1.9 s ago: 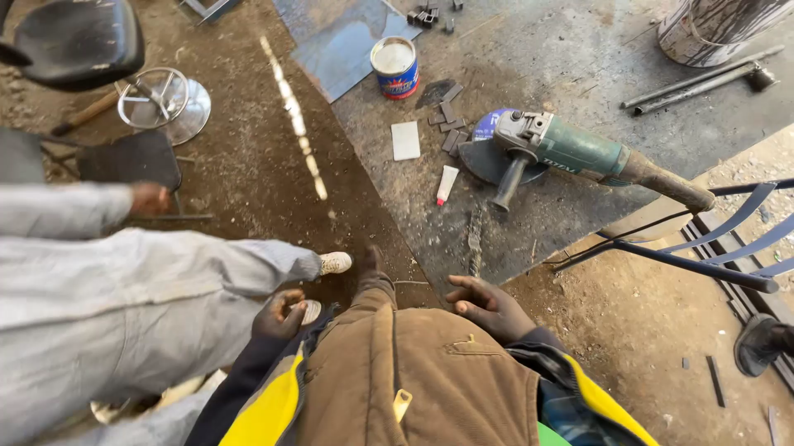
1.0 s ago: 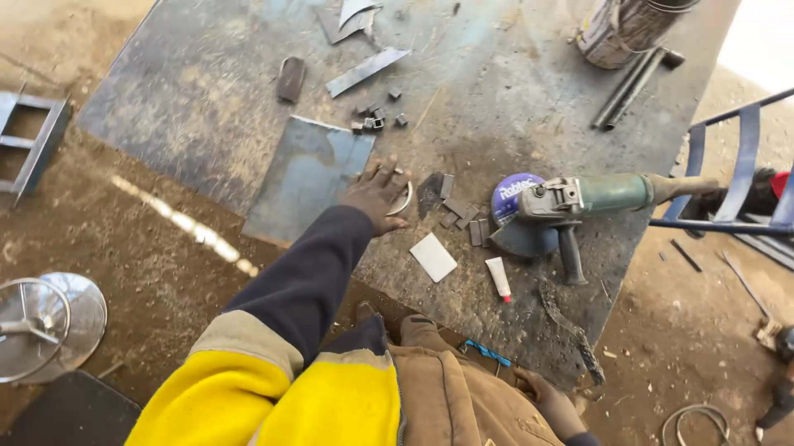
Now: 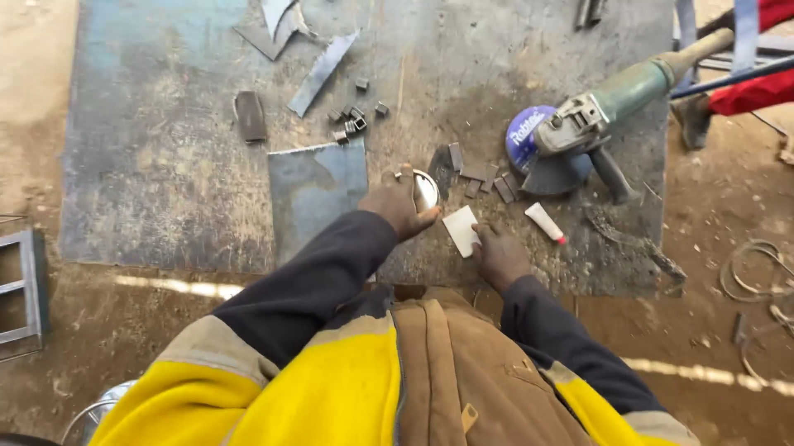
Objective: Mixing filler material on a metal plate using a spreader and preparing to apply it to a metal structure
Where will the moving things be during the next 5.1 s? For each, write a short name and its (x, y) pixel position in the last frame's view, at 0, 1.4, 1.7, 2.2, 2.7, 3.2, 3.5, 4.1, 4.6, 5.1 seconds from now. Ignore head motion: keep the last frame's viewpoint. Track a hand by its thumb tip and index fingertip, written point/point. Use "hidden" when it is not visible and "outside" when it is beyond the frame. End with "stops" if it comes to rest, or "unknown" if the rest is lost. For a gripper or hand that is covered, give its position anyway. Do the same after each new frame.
blue filler can: (426, 198) (414, 200) (414, 200) (414, 200) (414, 200) (410, 202) (408, 198) (415, 205) stops
round metal can lid: (423, 191) (414, 131) stops
white plastic spreader: (463, 230) (491, 272) (484, 257) (472, 201) (443, 187) (435, 200) (424, 193) (441, 202) (445, 205) (442, 192)
rectangular metal mixing plate: (318, 198) (318, 198) (318, 198) (327, 214) (312, 205) (312, 205) (312, 205) (312, 205) (319, 209) (319, 209)
left hand: (439, 209)/(406, 171) (366, 142)/(367, 148) (390, 232)/(375, 204) (308, 275)/(287, 298) (300, 244)/(276, 237) (397, 216)/(385, 190) (394, 216)/(383, 190) (348, 253)/(329, 228) (320, 279)/(296, 260) (312, 286)/(298, 271)
right hand: (475, 245)/(473, 226) (505, 272)/(501, 261) (496, 260)/(495, 247) (480, 203)/(484, 197) (438, 196)/(447, 181) (424, 202)/(431, 184) (409, 197)/(410, 185) (430, 201)/(434, 191) (436, 202)/(439, 196) (437, 193)/(438, 184)

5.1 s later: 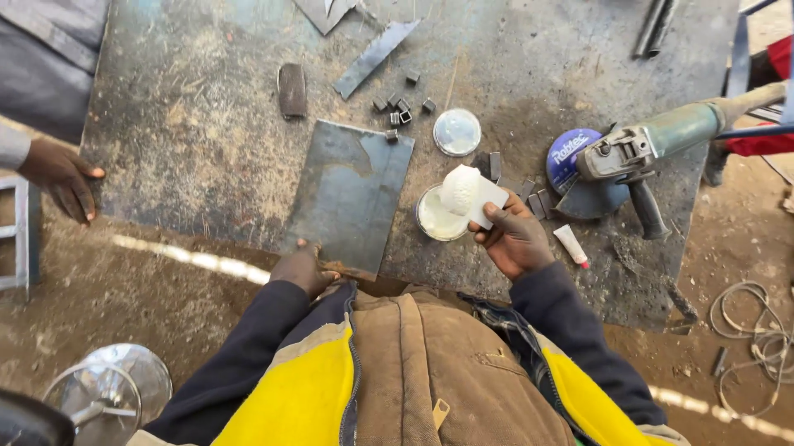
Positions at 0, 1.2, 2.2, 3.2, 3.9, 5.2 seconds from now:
white plastic spreader: (484, 202) (299, 236) (442, 218) (434, 215) (463, 207) (412, 217)
left hand: (334, 277)/(320, 260) (286, 266)/(293, 233) (422, 237)/(423, 182) (424, 241)/(421, 185) (377, 262)/(373, 229) (316, 268)/(317, 241)
right hand: (486, 204)/(486, 195) (333, 247)/(330, 251) (442, 224)/(455, 216) (443, 220)/(442, 201) (480, 223)/(489, 203) (445, 228)/(444, 220)

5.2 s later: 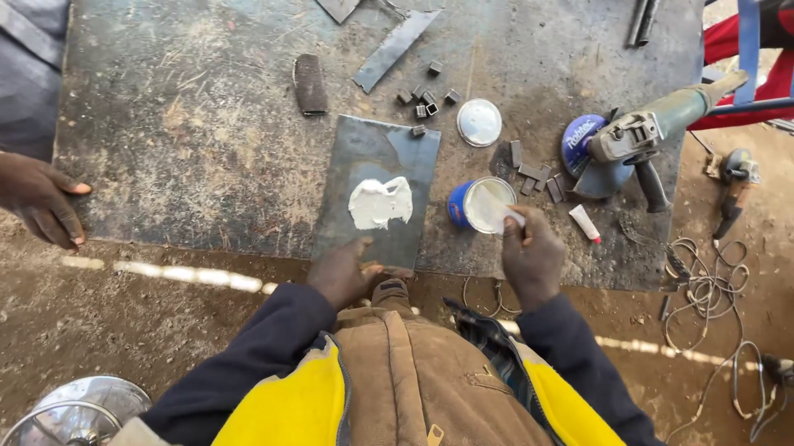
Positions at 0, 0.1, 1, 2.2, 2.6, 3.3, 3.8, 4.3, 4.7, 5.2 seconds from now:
round metal can lid: (479, 123) (479, 123) (479, 123) (479, 123) (479, 123) (479, 123) (479, 123) (480, 125) (507, 121) (498, 205)
white plastic spreader: (499, 212) (505, 205) (489, 211) (381, 232) (382, 247) (412, 243) stops
left hand: (379, 270)/(369, 242) (413, 258)/(405, 226) (473, 225)/(463, 192) (358, 278)/(352, 246) (346, 276)/(350, 247) (362, 285)/(349, 252) (461, 140)/(440, 137) (461, 110)/(457, 117) (501, 148)/(497, 143) (490, 236)/(487, 235)
right hand: (512, 219)/(511, 211) (517, 212)/(518, 200) (504, 209)/(504, 206) (385, 244)/(376, 232) (397, 262)/(391, 261) (437, 252)/(442, 246) (518, 106)/(518, 100) (518, 109)/(515, 103) (576, 143)/(575, 132) (569, 263)/(563, 253)

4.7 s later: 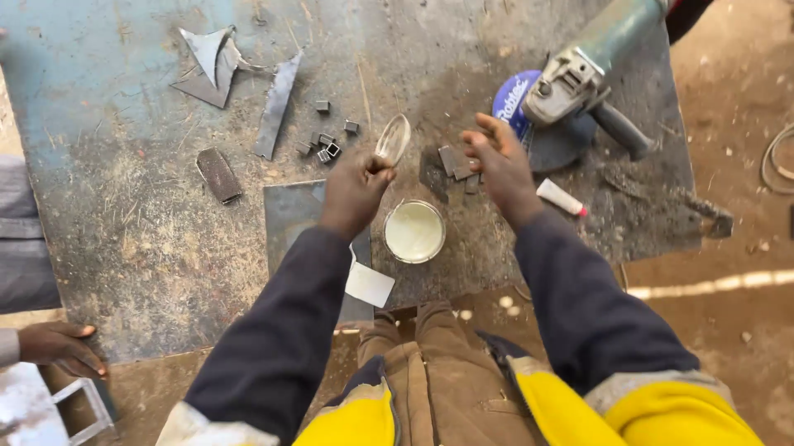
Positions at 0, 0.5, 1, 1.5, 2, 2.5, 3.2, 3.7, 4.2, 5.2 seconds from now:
blue filler can: (414, 232) (414, 232) (410, 233) (413, 232) (416, 194) (406, 94) stops
round metal can lid: (392, 141) (417, 233) (411, 232) (413, 229) (416, 185) (407, 84) stops
white hardener tube: (561, 197) (561, 197) (561, 197) (561, 197) (552, 201) (469, 254) (346, 304) (286, 339) (278, 339) (288, 318)
small red tube cap: (583, 212) (583, 212) (583, 212) (583, 212) (548, 228) (502, 248) hidden hidden (296, 352) (426, 236)
left hand: (394, 173)/(388, 170) (418, 269)/(414, 268) (392, 231)/(381, 239) (399, 231)/(393, 241) (418, 201)/(418, 198) (460, 250)/(458, 244) (330, 296)/(342, 305) (260, 332)/(278, 335) (255, 333)/(273, 336) (263, 330)/(281, 328)
right hand: (475, 135)/(480, 118) (521, 270)/(519, 256) (413, 216)/(426, 187) (411, 211)/(421, 204) (552, 216)/(561, 195) (499, 249)/(491, 237) (358, 310)/(366, 306) (296, 352)/(311, 357) (289, 350)/(288, 339) (425, 246)/(434, 237)

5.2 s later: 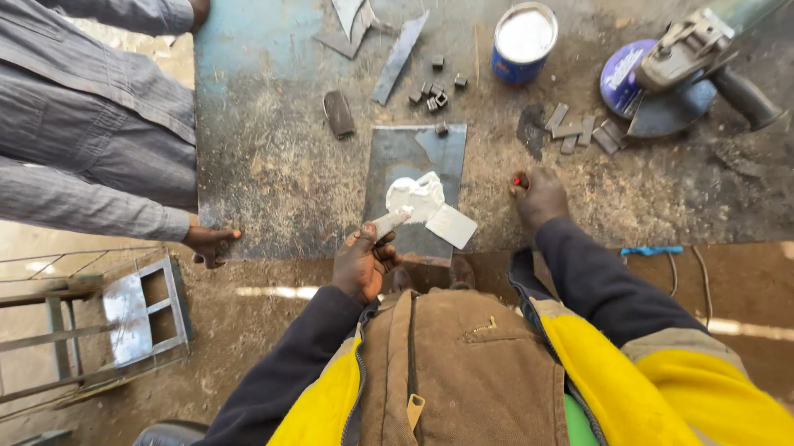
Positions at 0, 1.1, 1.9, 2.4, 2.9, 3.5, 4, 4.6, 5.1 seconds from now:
white hardener tube: (387, 223) (391, 235) (374, 232) (383, 210) (378, 218) (392, 205) stops
left hand: (368, 225)/(381, 229) (405, 252)/(407, 232) (377, 244)/(369, 239) (381, 218)/(374, 218) (376, 226)/(366, 225) (389, 212)/(379, 212) stops
right hand: (515, 190)/(524, 183) (488, 218)/(483, 213) (488, 216)/(486, 212) (492, 217)/(487, 213) (490, 217)/(486, 214) (488, 217)/(486, 216) (490, 217)/(487, 217) (454, 244)/(474, 220) (453, 245)/(472, 220)

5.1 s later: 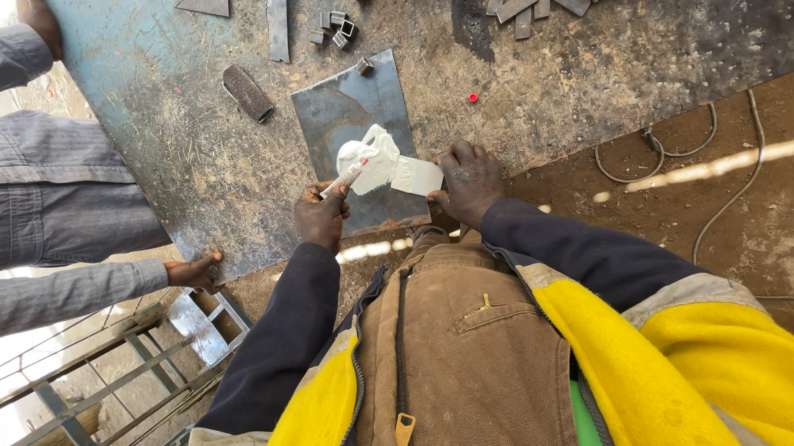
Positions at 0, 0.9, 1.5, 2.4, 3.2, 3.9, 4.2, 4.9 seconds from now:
white plastic spreader: (416, 176) (416, 176) (416, 176) (416, 176) (428, 174) (353, 189) stops
white hardener tube: (342, 178) (346, 177) (348, 178) (346, 179) (319, 232) (309, 199) (299, 205) (274, 220)
small red tube cap: (473, 98) (473, 98) (473, 98) (473, 98) (473, 98) (388, 153) (324, 191) hidden
left hand: (345, 185)/(337, 187) (350, 183)/(341, 185) (353, 186)/(343, 184) (352, 186)/(343, 186) (329, 245)/(319, 236) (323, 207)/(318, 198) (312, 215)/(305, 210) (287, 223)/(282, 217)
right hand: (429, 196)/(440, 161) (431, 198)/(440, 163) (431, 198)/(440, 162) (435, 198)/(442, 165) (440, 173)/(449, 155) (387, 160)/(384, 151) (319, 198)/(314, 186) (275, 216)/(285, 217)

